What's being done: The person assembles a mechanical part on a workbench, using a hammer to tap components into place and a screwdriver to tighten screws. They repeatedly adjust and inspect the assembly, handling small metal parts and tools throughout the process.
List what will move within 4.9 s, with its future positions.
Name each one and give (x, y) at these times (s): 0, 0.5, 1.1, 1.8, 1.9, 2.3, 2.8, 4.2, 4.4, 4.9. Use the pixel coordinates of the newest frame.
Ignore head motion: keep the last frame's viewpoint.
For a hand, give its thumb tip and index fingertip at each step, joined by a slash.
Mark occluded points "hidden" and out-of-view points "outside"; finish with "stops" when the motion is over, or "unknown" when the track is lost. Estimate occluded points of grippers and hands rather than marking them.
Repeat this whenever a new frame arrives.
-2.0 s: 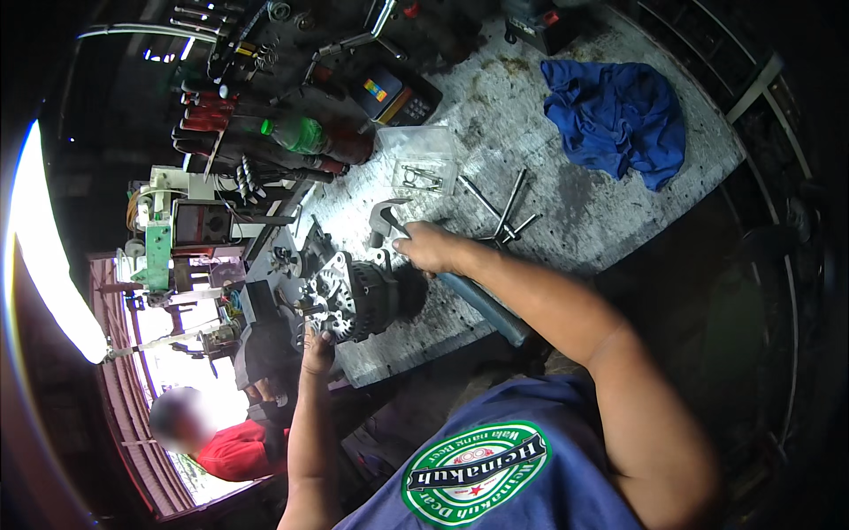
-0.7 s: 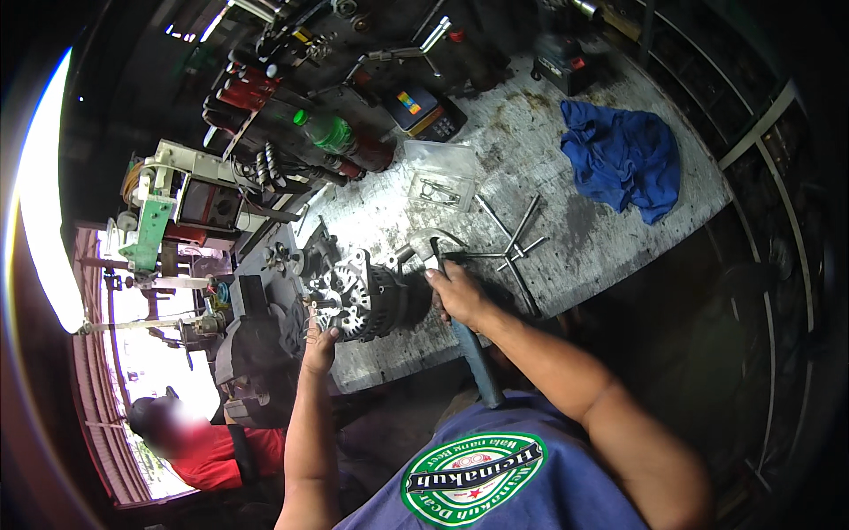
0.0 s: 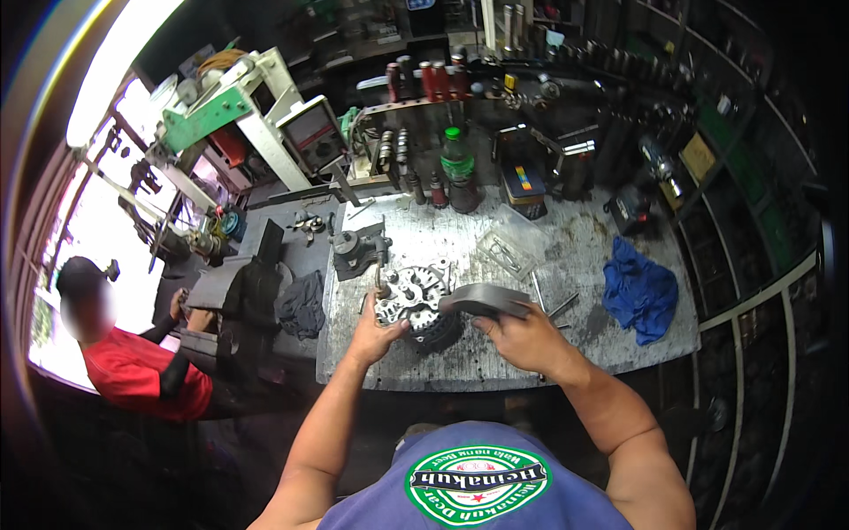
claw hammer with blue handle: (501, 307) (460, 277) (429, 262) (464, 298) (458, 275) (434, 242) (424, 251) (466, 314) (500, 321) (636, 333)
left hand: (408, 322)/(387, 290) (425, 325)/(392, 294) (427, 327)/(393, 290) (425, 329)/(393, 294) (425, 330)/(393, 295) (423, 330)/(395, 293) (422, 330)/(395, 291) (413, 327)/(390, 290) (409, 326)/(385, 288) (383, 329)/(339, 307)
right hand: (471, 320)/(471, 293) (450, 286)/(460, 276) (420, 274)/(439, 271) (454, 309)/(464, 298) (445, 302)/(455, 286) (430, 261)/(433, 243) (420, 266)/(429, 254) (449, 330)/(459, 317) (475, 329)/(483, 323) (616, 316)/(619, 295)

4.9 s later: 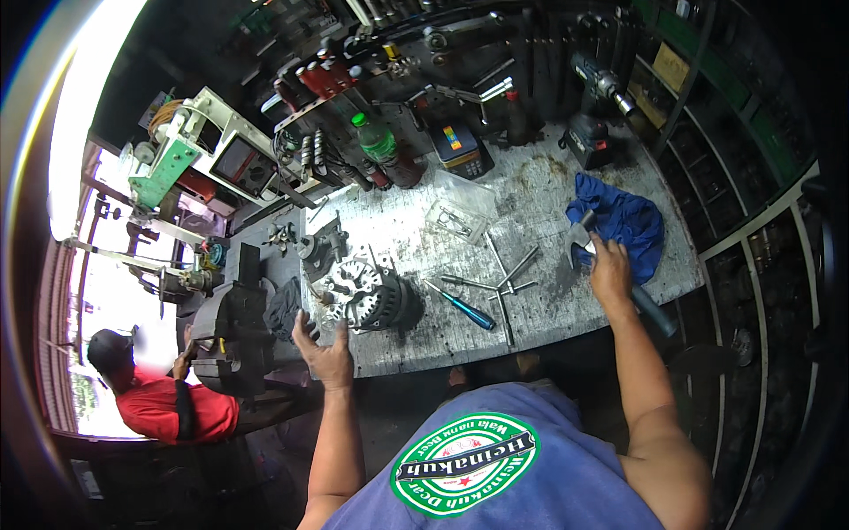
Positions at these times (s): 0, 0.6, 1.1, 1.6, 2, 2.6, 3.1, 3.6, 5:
claw hammer with blue handle: (618, 276) (632, 267) (594, 257) stops
small dark metal piece: hidden hidden (514, 288) (526, 234) (495, 213) (528, 184) (530, 168) (468, 70) (445, 107)
left hand: (343, 321)/(300, 310) (269, 314)/(258, 303) (517, 323)/(512, 291) (420, 386)/(405, 367) (349, 366)/(332, 348) (369, 101)/(371, 76) (385, 58)/(392, 50) (382, 58)/(381, 62) (384, 54)/(390, 55)
right hand: (595, 258)/(594, 234) (578, 269)/(584, 244) (511, 298)/(505, 285) (520, 244)/(518, 225) (485, 223)/(490, 201) (512, 193)/(516, 168) (517, 179)/(519, 156) (461, 73)/(458, 54) (439, 110)/(443, 94)

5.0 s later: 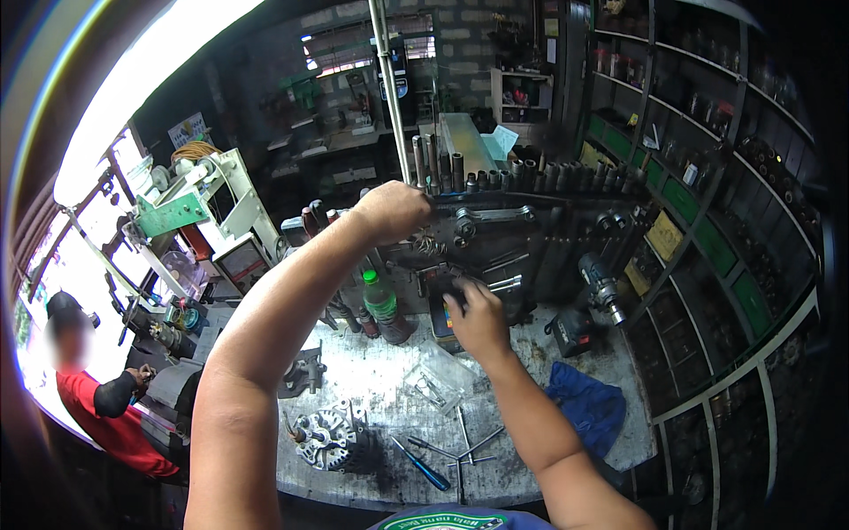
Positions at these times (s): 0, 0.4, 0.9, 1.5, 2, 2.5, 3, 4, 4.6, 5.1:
small dark metal piece: (455, 294) (506, 358) (533, 388) (479, 446) (429, 428) hidden hidden hidden hidden hidden
left hand: (413, 220)/(418, 221) (418, 215)/(418, 219) (418, 225)/(443, 201) (284, 429)/(269, 409) (329, 462)/(312, 421) (319, 443)/(311, 416) (319, 458)/(301, 433) (365, 507)/(352, 492) (347, 502)/(336, 488) outside
right hand: (449, 297)/(456, 280) (496, 358)/(502, 346) (521, 389)/(527, 377) (472, 454)/(473, 441) (420, 431)/(427, 418) (444, 382)/(446, 382) (454, 373)/(457, 373) (396, 491)/(399, 483) (388, 511)/(387, 504) (425, 521)/(425, 506)

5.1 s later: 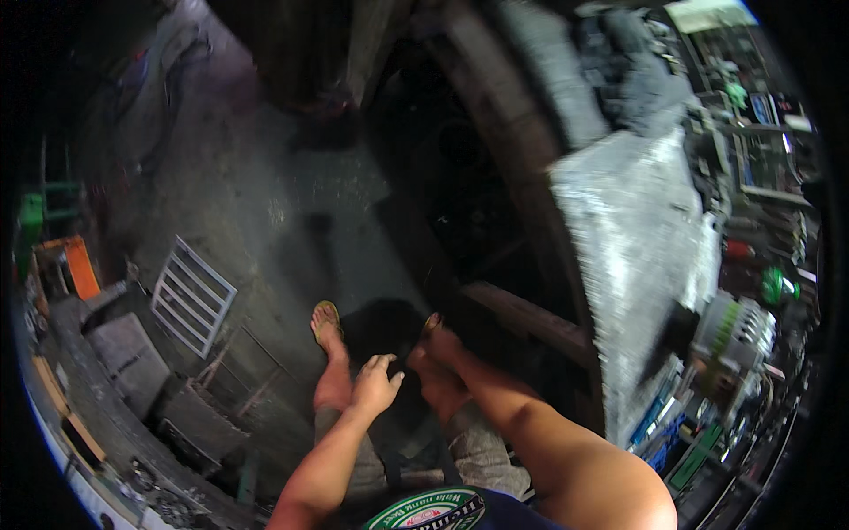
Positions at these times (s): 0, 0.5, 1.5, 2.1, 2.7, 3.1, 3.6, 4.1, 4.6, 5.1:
long metal bolt: hidden hidden (532, 360) (722, 326) (711, 335) (713, 335) (711, 335) (709, 334) (703, 341) hidden
long metal bolt: hidden hidden hidden (671, 341) (706, 402) (712, 395) (721, 373) (707, 384) (697, 380) hidden
left hand: (400, 373)/(392, 356) (401, 378)/(387, 350) (531, 379)/(531, 354) (714, 330)/(738, 308) (698, 334)/(723, 334) (697, 334)/(727, 333) (688, 344)/(732, 321) (701, 337)/(715, 334) (694, 344)/(710, 339) (678, 349)/(688, 331)
right hand: (419, 339)/(435, 322) (433, 277)/(441, 281) (624, 416)/(628, 408) (668, 349)/(670, 338) (698, 417)/(707, 407) (705, 410)/(708, 406) (706, 401)/(713, 384) (701, 391)/(711, 380) (691, 387)/(696, 385) (682, 339)/(681, 337)

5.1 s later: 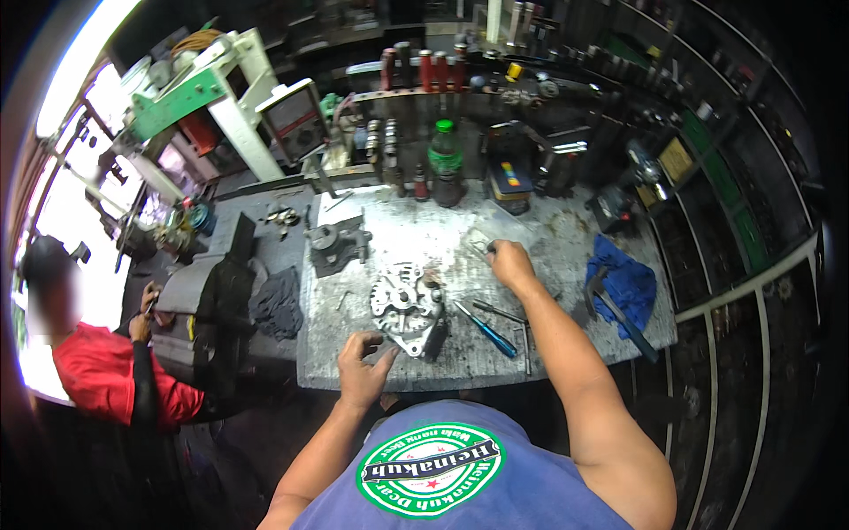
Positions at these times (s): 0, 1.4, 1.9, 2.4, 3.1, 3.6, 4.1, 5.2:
left hand: (392, 347)/(381, 340) (415, 124)/(404, 113) (463, 38)/(456, 34) (465, 62)/(454, 62) (311, 369)/(312, 368) (341, 356)/(341, 354) (373, 352)/(367, 333) (378, 286)/(376, 279)
right hand: (487, 256)/(491, 252) (481, 249)/(478, 247) (466, 249)/(461, 250) (468, 251)/(464, 251) (497, 255)/(496, 247) (496, 255)/(493, 252) (499, 266)/(501, 259) (446, 345)/(444, 322)

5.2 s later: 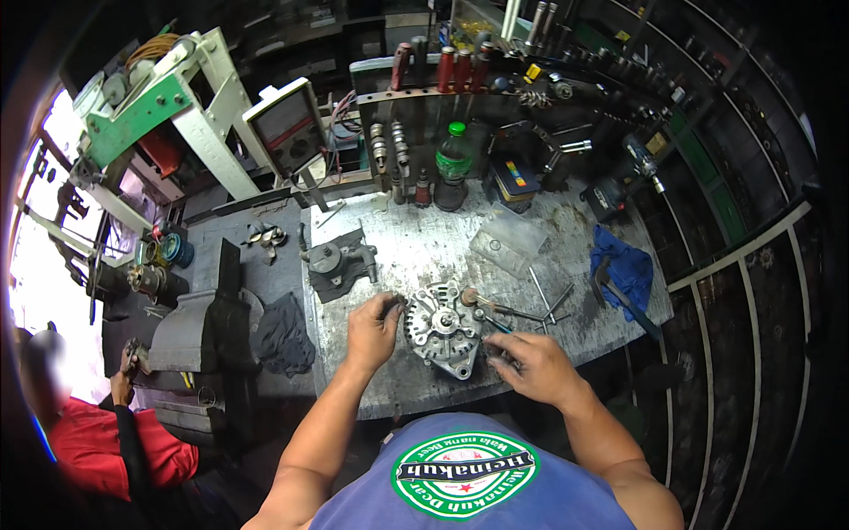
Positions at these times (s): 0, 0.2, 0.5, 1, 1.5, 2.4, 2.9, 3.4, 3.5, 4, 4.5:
blue-handled screwdriver: (496, 322) (496, 322) (496, 322) (496, 322) (496, 322) (496, 322) (496, 322) (496, 322) (506, 334) (558, 316) (517, 342)
left hand: (398, 307)/(395, 299) (394, 312)/(396, 300) (386, 312)/(388, 303) (388, 311)/(390, 300) (447, 364)/(383, 315) (432, 365)/(401, 295) (426, 365)/(393, 297) (428, 367)/(384, 308) (429, 366)/(386, 307) (431, 371)/(411, 294) (462, 354)/(426, 308)
right hand: (492, 362)/(488, 340) (510, 302)/(508, 286) (499, 254)/(488, 249) (485, 253)/(468, 244) (499, 271)/(500, 255) (484, 332)/(484, 315) (479, 340)/(475, 327) (524, 350)/(532, 338) (514, 357)/(522, 343) (546, 327)/(553, 296) (502, 354)/(501, 321)

